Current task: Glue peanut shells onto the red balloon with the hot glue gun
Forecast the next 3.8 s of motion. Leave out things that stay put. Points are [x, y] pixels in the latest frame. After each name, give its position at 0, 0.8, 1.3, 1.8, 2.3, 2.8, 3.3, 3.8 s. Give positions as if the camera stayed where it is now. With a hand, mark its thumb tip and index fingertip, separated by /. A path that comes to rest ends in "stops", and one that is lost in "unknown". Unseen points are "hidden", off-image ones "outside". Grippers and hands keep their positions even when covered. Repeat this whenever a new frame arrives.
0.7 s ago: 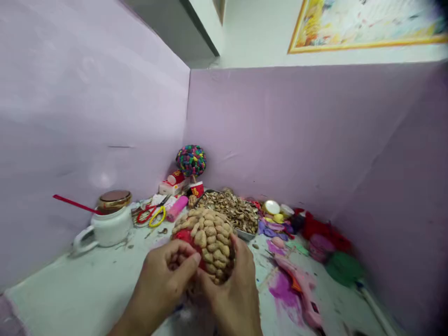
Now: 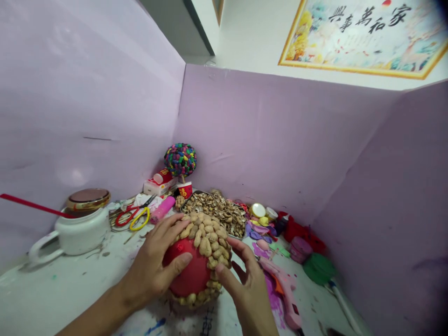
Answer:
red balloon covered with peanut shells: [197, 259] [199, 261] [199, 260] [198, 258] [192, 247] [182, 238] [188, 241] [188, 238]
left hand: [188, 253]/[190, 221] [192, 259]/[193, 225] [192, 256]/[194, 224] [185, 251]/[187, 220] [174, 239]/[176, 213] [159, 224]/[160, 209] [166, 234]/[167, 213] [154, 227]/[157, 211]
right hand: [220, 261]/[227, 241] [219, 261]/[227, 238] [217, 259]/[227, 238] [217, 257]/[225, 236] [230, 244]/[228, 234] [212, 259]/[212, 237] [214, 251]/[216, 241] [218, 251]/[218, 234]

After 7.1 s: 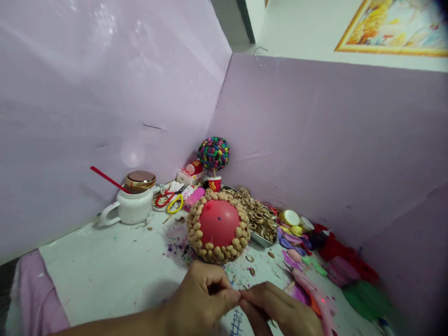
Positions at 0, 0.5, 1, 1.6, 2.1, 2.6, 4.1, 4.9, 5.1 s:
peanut shell half: hidden hidden hidden [277, 252] [277, 252] hidden [259, 298] [259, 313] [266, 329]
left hand: [242, 296]/[229, 309] [238, 286]/[223, 308] outside [263, 326]/outside unknown

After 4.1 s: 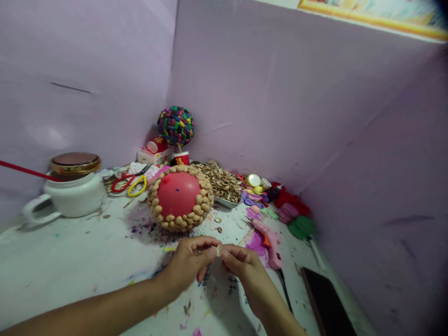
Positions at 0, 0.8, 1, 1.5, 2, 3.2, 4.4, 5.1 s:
peanut shell half: [218, 250] [220, 261] [225, 271] [228, 280] [223, 260] [234, 234] stops
left hand: [221, 248]/[222, 249] [224, 261]/[220, 263] [227, 276]/[222, 276] [228, 285]/[223, 284] [228, 264]/[219, 276] [239, 234]/[231, 247] [235, 229]/[226, 240] [230, 229]/[222, 240]
right hand: [219, 251]/[213, 261] [221, 268]/[221, 267] [230, 279]/[228, 269] [228, 279]/[226, 283] [270, 245]/[269, 244] [242, 244]/[235, 243] [227, 221]/[224, 222] [231, 225]/[229, 224]

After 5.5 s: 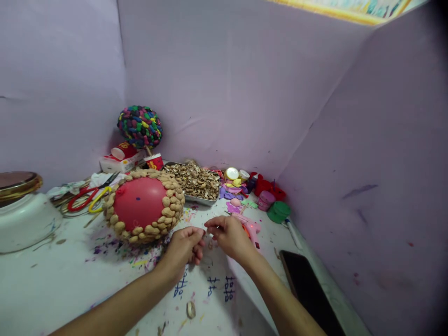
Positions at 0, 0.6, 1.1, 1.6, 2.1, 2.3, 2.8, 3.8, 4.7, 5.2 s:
pink hot glue gun: [249, 227] [249, 227] [248, 227] [255, 217] [230, 227] [233, 228] [227, 228] [233, 230] [234, 233] [224, 236]
peanut shell half: [205, 232] [204, 234] [216, 229] [216, 224] [208, 250] [210, 250] [208, 247] hidden [208, 258] [203, 262]
left hand: [208, 229]/[203, 238] [204, 237]/[203, 240] [216, 230]/[216, 232] [217, 225]/[217, 227] [206, 251]/[208, 255] [209, 254]/[210, 259] [204, 249]/[208, 255] [201, 257]/[200, 263] [208, 254]/[206, 260] [206, 250]/[205, 261]
right hand: [211, 230]/[203, 225] [217, 228]/[214, 228] [248, 238]/[253, 245] [245, 232]/[250, 232] [207, 247]/[214, 245] [210, 247]/[217, 245] [213, 246]/[217, 246] [215, 248]/[220, 245] [212, 252]/[219, 247] [203, 258]/[211, 255]

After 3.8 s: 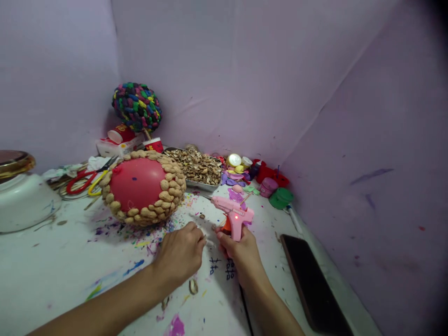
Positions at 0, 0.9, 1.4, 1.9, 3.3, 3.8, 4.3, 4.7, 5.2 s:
pink hot glue gun: [235, 215] [237, 217] [225, 219] [239, 218] [233, 232] [231, 233] [232, 232] [234, 231] [236, 232]
peanut shell half: hidden [210, 240] [204, 243] [216, 238] [196, 224] stops
left hand: [202, 239]/[202, 245] [210, 236]/[207, 242] [208, 233]/[207, 243] [211, 243]/[209, 252] [191, 229]/[190, 235] stops
right hand: [217, 231]/[222, 228] [214, 235]/[221, 230] [205, 240]/[213, 237] [218, 233]/[224, 232] [230, 252]/[228, 248] [228, 251]/[224, 246] [230, 250]/[225, 238] [230, 250]/[224, 242] [232, 252]/[227, 238]

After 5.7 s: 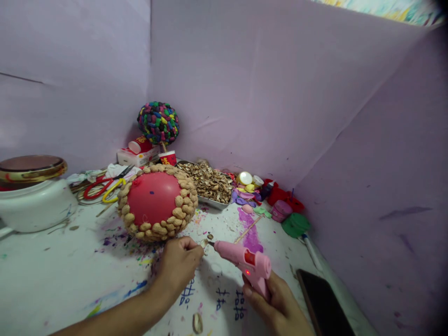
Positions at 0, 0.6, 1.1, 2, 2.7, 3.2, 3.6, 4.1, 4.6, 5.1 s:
red balloon covered with peanut shells: [157, 203] [157, 203] [157, 203] [157, 203] [157, 203] [157, 203] [157, 203] [157, 203] [155, 205] [160, 225]
pink hot glue gun: [248, 262] [245, 267] [246, 266] [243, 267] [259, 259] [257, 245] [256, 238] [250, 243] stops
peanut shell half: [204, 244] [204, 243] [204, 243] [204, 245] [204, 243] [215, 255] [169, 247] [89, 170] [88, 200] [85, 241]
left hand: [198, 252]/[198, 259] [198, 250]/[198, 259] [198, 251]/[198, 258] [199, 249]/[199, 261] [200, 248]/[198, 259] [205, 262]/[205, 273] [155, 254]/[154, 275] [86, 176]/[92, 180] [103, 182]/[106, 187] [80, 246]/[86, 247]
right hand: [243, 285]/[235, 263] [242, 289]/[233, 268] [243, 288]/[232, 267] [241, 293]/[228, 259] [251, 280]/[247, 273] unknown

